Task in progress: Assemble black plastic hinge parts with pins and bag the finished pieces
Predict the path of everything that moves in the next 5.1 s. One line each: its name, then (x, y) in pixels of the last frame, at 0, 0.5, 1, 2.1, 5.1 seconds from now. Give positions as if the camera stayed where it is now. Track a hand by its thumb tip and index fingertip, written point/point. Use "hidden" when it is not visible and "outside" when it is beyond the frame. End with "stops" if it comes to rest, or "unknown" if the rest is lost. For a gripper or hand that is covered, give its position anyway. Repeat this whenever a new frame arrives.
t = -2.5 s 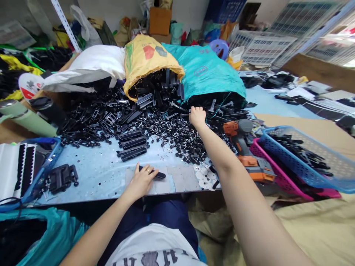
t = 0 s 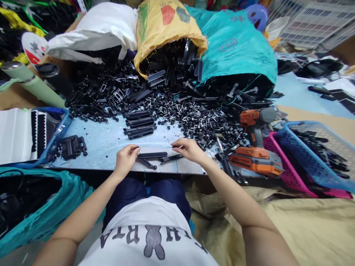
black plastic hinge body: (152, 155) (151, 156) (150, 155) (159, 159) (140, 137)
left hand: (138, 148)/(138, 147) (139, 155)/(141, 153) (138, 154)/(139, 152) (157, 159)/(156, 156) (156, 140)/(155, 131)
right hand: (174, 148)/(171, 146) (170, 153)/(166, 157) (167, 155)/(164, 155) (172, 165)/(178, 159) (166, 136)/(166, 135)

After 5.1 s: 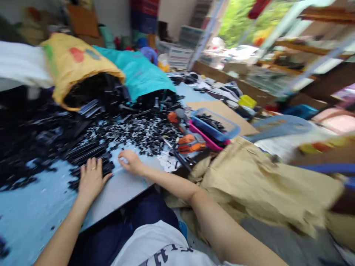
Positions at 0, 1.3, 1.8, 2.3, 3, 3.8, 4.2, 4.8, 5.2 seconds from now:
black plastic hinge body: hidden (124, 183) (116, 180) (110, 187) (111, 180) (115, 183) (107, 186) (110, 194) (108, 195)
black plastic hinge arm: hidden hidden hidden hidden hidden hidden (122, 199) (129, 183) (126, 182)
right hand: (119, 161)/(118, 160) (129, 185)/(125, 175) (117, 191)/(110, 174) (112, 198)/(106, 178) (113, 188)/(104, 175) (142, 114)/(141, 114) (127, 186)/(119, 186) (132, 186)/(134, 181) (131, 185)/(132, 180)

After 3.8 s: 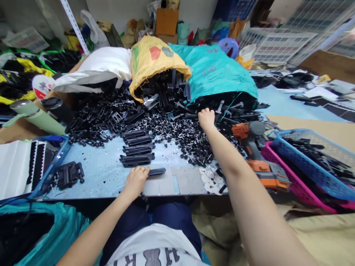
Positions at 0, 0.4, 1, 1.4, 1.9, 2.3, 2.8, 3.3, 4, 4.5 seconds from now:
black plastic hinge body: (153, 173) (148, 172) (147, 180) (145, 180) (154, 176) (151, 175) (150, 176) (152, 177) (148, 183) (152, 177)
black plastic hinge arm: hidden (162, 195) (169, 182) (167, 180) (171, 181) (171, 181) (176, 180) (183, 184) stops
left hand: (146, 175)/(151, 168) (157, 162)/(156, 158) (166, 188)/(161, 171) (163, 188)/(160, 175) (168, 146)/(168, 146) (137, 173)/(134, 175) (141, 174)/(139, 176) (144, 189)/(139, 193) (147, 185)/(139, 189) (145, 181)/(140, 185)
right hand: (201, 116)/(199, 116) (166, 184)/(158, 179) (169, 186)/(171, 181) (168, 184)/(170, 179) (182, 158)/(180, 158) (167, 171)/(166, 168) (161, 179)/(156, 173) (142, 186)/(135, 177) (147, 181)/(138, 174) (145, 179)/(136, 169)

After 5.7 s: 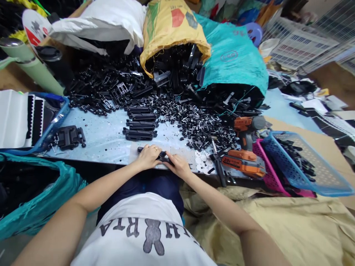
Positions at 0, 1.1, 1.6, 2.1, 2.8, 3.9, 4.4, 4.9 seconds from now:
orange and grey cordless drill: (247, 140) (247, 140) (247, 140) (249, 140) (167, 95) (145, 104) (138, 113) (121, 121)
black plastic hinge body: (154, 154) (153, 158) (139, 146) (139, 146) hidden hidden hidden hidden
left hand: (163, 162)/(162, 152) (154, 171)/(153, 153) (158, 116)/(147, 109) (148, 119)/(141, 111) (162, 129)/(154, 118) (155, 143)/(149, 128) (152, 148)/(146, 132) (151, 147)/(146, 132)
right hand: (166, 163)/(165, 152) (174, 145)/(176, 138) unknown

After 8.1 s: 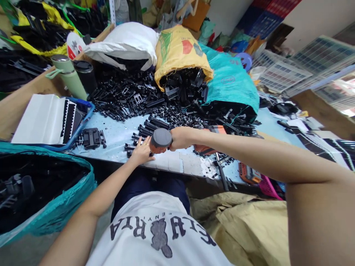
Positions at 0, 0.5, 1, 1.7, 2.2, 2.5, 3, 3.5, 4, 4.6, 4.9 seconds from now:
orange and grey cordless drill: (180, 139) (220, 151) (251, 150) (247, 149) stops
bunch of black plastic hinges: (147, 137) (147, 137) (147, 137) (149, 137) (148, 138) (144, 139) (136, 131) (134, 131) (148, 144) (124, 136) (14, 181)
left hand: (155, 159)/(156, 146) (157, 156)/(156, 140) (158, 156)/(157, 141) (140, 147)/(136, 143) (145, 149)/(147, 152) unknown
right hand: (173, 150)/(173, 147) (211, 150)/(209, 146) (245, 141)/(247, 144) (169, 128)/(166, 122) (156, 132)/(155, 125) (148, 139)/(149, 138) (134, 121)/(139, 119) (135, 124)/(139, 117) (154, 137)/(153, 141) (124, 137)/(120, 136) outside

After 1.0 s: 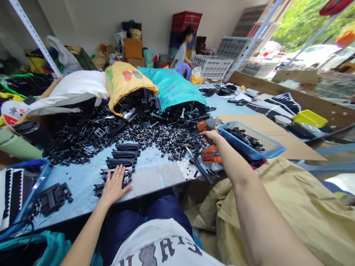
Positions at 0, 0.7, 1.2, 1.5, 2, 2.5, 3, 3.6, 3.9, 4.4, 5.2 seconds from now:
bunch of black plastic hinges: (120, 167) (120, 167) (120, 168) (116, 171) (105, 167) (103, 168) (121, 174) (84, 182) outside outside outside
left hand: (130, 185)/(125, 169) (104, 186)/(101, 183) (111, 185)/(116, 186) unknown
right hand: (198, 134)/(202, 136) (132, 151)/(128, 147) (120, 161)/(119, 154) (113, 172)/(116, 169) (92, 160)/(99, 155) (95, 163)/(98, 154) (119, 167)/(121, 171) (75, 186)/(74, 186) outside (68, 217)/(71, 214) (118, 132)/(114, 130)

